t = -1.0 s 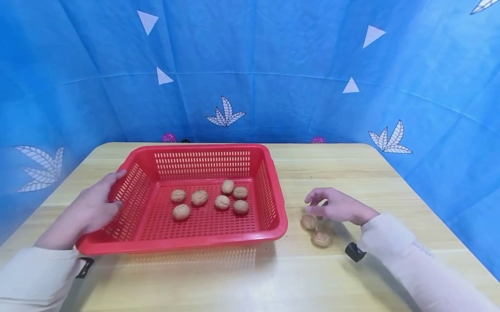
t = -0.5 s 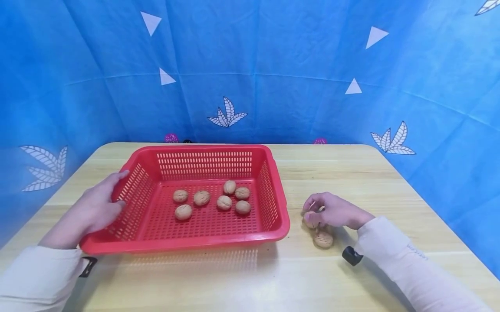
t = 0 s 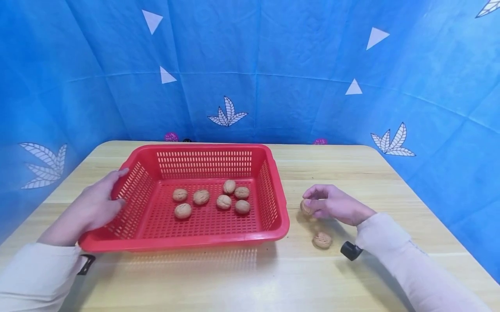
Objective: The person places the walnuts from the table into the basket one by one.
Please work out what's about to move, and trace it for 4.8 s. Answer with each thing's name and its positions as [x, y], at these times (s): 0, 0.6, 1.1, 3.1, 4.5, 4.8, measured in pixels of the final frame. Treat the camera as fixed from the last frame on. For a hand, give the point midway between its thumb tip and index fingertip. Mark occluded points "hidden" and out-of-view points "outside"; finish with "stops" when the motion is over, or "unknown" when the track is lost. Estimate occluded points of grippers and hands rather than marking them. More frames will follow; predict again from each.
light brown walnut: [307, 207] [302, 184] [285, 168] [211, 173] [197, 180] [197, 180]
right hand: [302, 204] [298, 180] [282, 161] [209, 164] [300, 171] [312, 210]

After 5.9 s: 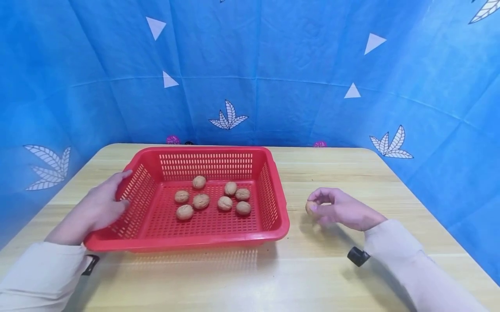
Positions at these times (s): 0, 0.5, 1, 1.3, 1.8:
light brown walnut: [312, 208] [286, 176] [250, 158] [231, 154] hidden
right hand: [306, 208] [281, 171] [244, 153] [226, 150] unknown

